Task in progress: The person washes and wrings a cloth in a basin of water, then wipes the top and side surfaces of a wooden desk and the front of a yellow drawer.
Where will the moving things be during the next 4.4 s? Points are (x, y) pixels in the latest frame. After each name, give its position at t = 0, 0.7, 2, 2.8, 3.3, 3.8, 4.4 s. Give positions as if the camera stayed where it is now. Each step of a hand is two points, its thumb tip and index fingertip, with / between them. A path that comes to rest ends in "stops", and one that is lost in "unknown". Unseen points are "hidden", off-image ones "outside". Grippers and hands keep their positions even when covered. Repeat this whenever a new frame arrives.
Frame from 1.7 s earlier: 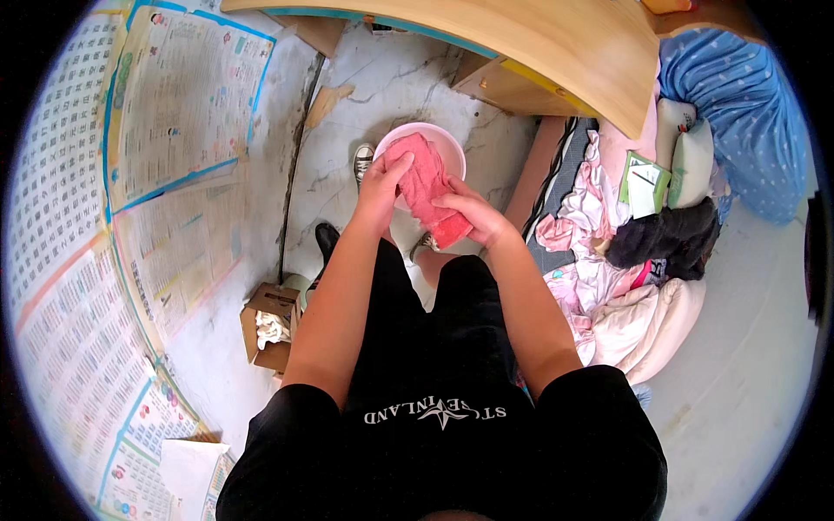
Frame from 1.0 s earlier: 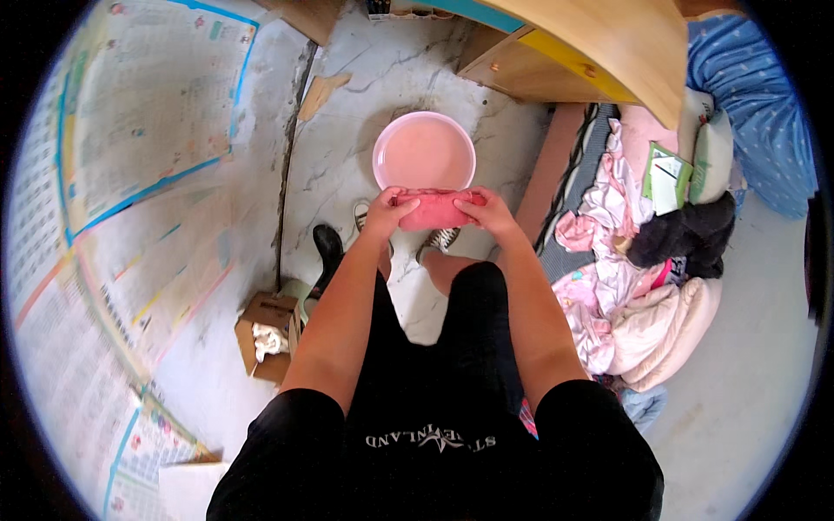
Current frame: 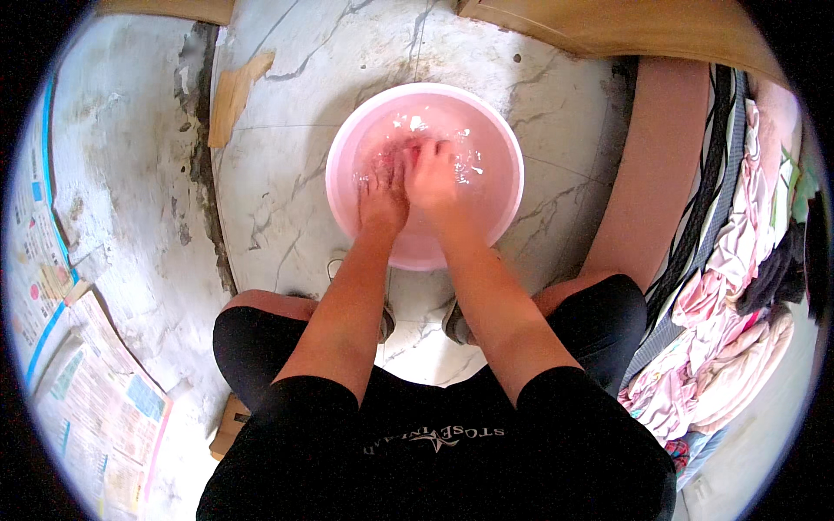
pink cloth: (403, 158) (402, 160) (394, 163) (416, 181) (408, 206) (433, 179) (431, 180)
left hand: (401, 192)/(397, 156) (402, 194)/(401, 159) (398, 196)/(400, 160) (406, 161)/(430, 173) (427, 187)/(433, 193) (422, 198)/(421, 181) (425, 198)/(425, 185)
right hand: (409, 152)/(424, 139) (405, 133)/(419, 122) (394, 136)/(407, 129) (412, 214)/(415, 198) (433, 186)/(417, 148) (453, 186)/(446, 165) (449, 189)/(447, 155)

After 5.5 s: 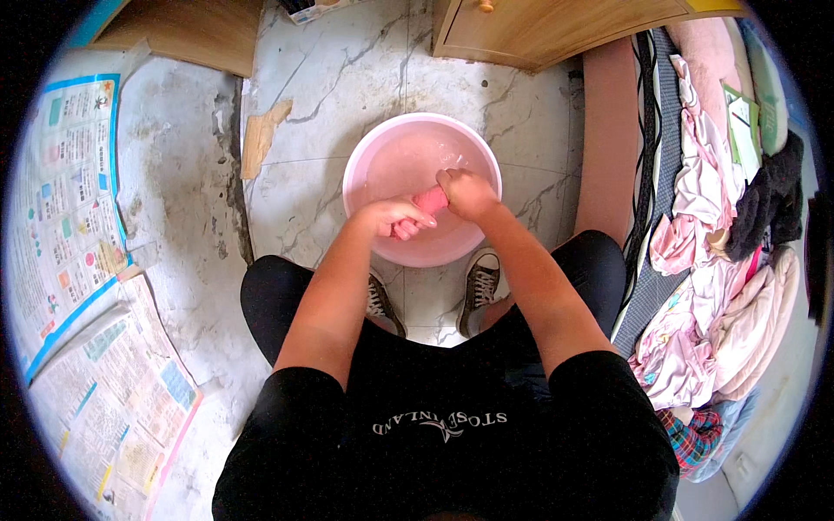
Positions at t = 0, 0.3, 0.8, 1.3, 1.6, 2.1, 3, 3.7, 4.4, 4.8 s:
pink cloth: (427, 203) (436, 208) (421, 197) (428, 207) (429, 206) (464, 319) hidden hidden hidden hidden
left hand: (429, 222)/(428, 219) (424, 215)/(422, 203) (425, 218)/(414, 215) (412, 204)/(413, 196) (411, 202)/(411, 194) (424, 360)/(424, 300) unknown
right hand: (449, 199)/(441, 177) (449, 217)/(451, 219) (444, 196)/(437, 178) (442, 227)/(442, 225) (432, 226)/(436, 228) (499, 338)/(501, 287) unknown

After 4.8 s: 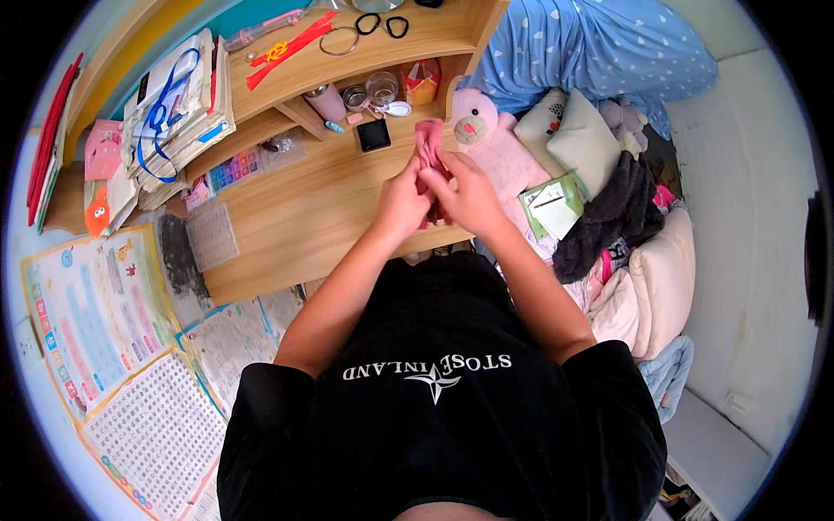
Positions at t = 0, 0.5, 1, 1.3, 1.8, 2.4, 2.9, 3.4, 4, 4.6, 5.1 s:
pink cloth: (431, 156) (460, 166) (402, 211) (427, 139) (415, 142) (429, 148) (421, 128) (445, 202) (448, 206) (426, 153) (427, 209)
left hand: (429, 183)/(426, 149) (408, 213)/(406, 189) (367, 235)/(371, 225) (362, 234)/(367, 228) (362, 233)/(367, 232) (362, 241)/(365, 242) (361, 240)/(364, 241) (361, 239)/(367, 240) (366, 239)/(371, 240) (360, 239)/(365, 241) (361, 234)/(367, 235)
right hand: (434, 169)/(447, 148) (457, 173)/(462, 152) (415, 230)/(401, 203) (422, 168)/(420, 140) (411, 170)/(408, 143) (430, 172)/(428, 146) (423, 134)/(419, 110) (449, 219)/(443, 191) (455, 218)/(446, 197) (431, 160)/(423, 147) (437, 217)/(426, 204)

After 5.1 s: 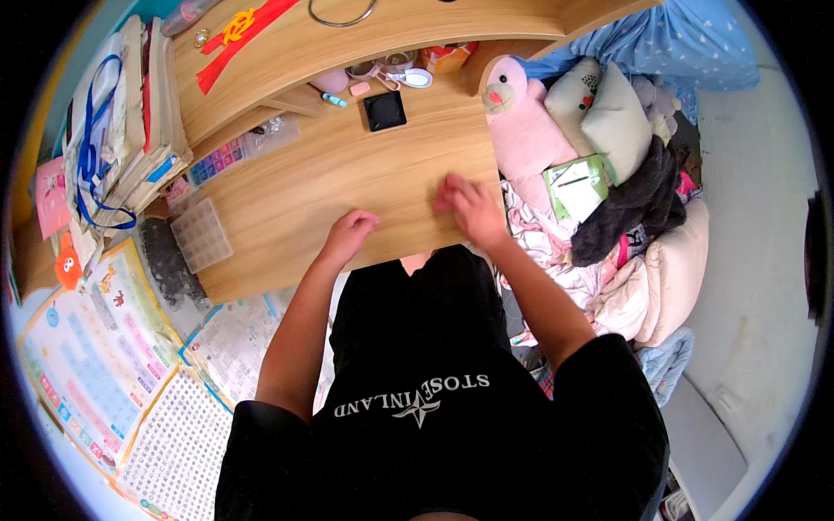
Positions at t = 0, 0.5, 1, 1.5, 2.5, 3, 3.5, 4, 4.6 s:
pink cloth: (448, 195) (442, 105) (455, 202) (433, 220) (361, 200) (460, 152) (478, 108) (468, 122) (499, 91)
left hand: (371, 220)/(377, 220) (370, 227)/(377, 227) (370, 224)/(377, 225) (365, 218)/(371, 219) (300, 229)/(305, 225) (315, 223)/(322, 219) (342, 223)/(351, 220) (343, 227)/(350, 224) (354, 198)/(361, 194)
right hand: (459, 205)/(448, 190) (444, 107)/(437, 90) (461, 204)/(453, 190) (447, 231)/(434, 215) (367, 224)/(354, 203) (462, 166)/(460, 133) (484, 127)/(485, 97) (472, 117)/(473, 100) (502, 82)/(520, 67)

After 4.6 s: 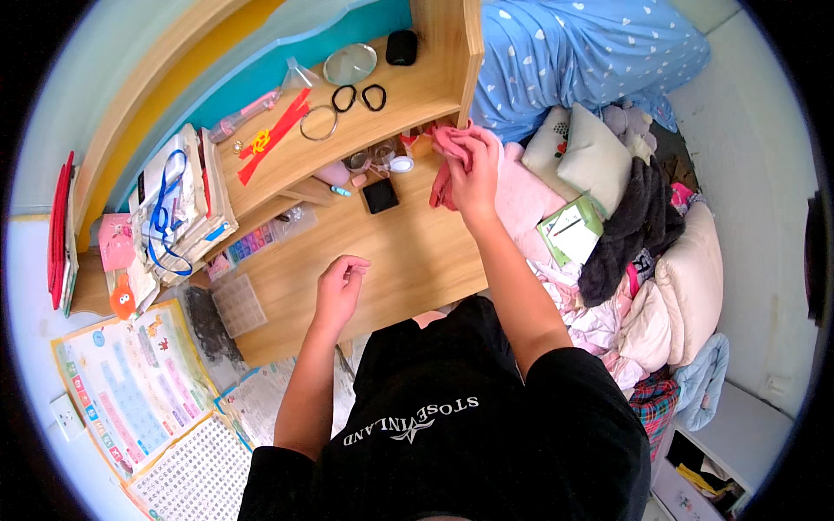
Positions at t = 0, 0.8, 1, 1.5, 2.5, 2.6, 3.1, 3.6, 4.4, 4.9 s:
pink cloth: (448, 162) outside outside outside (424, 65) (440, 115) (439, 152) (420, 79) outside outside
left hand: (358, 267)/(364, 264) (374, 125)/(376, 101) (405, 125)/(403, 89) (402, 138)/(402, 85) (380, 154)/(376, 110) (375, 156)/(369, 117) (361, 171)/(356, 143) (361, 171)/(352, 141) (400, 144)/(407, 87) (399, 143)/(406, 87)
right hand: (450, 153)/(458, 137) outside outside outside (418, 41)/(407, 16) (426, 84)/(418, 66) (428, 127)/(420, 114) (417, 42)/(399, 29) outside outside

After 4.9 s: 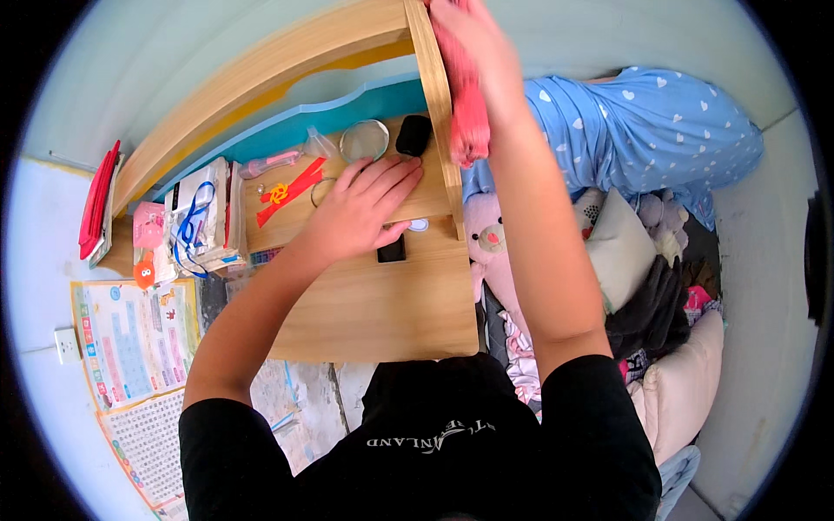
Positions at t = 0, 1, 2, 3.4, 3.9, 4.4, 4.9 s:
pink cloth: (464, 89) (454, 155) (464, 174) (245, 112) (186, 158) (495, 19) (469, 173)
left hand: (402, 223)/(418, 174) (400, 226)/(413, 178) (404, 226)/(416, 178) (430, 221)/(434, 170) (432, 200)/(426, 156) (424, 214)/(415, 160) (406, 212)/(410, 161)
right hand: outside (447, 109)/(439, 95) (457, 127)/(442, 122) (187, 106)/(206, 98) (147, 149)/(168, 140) outside (463, 113)/(454, 88)

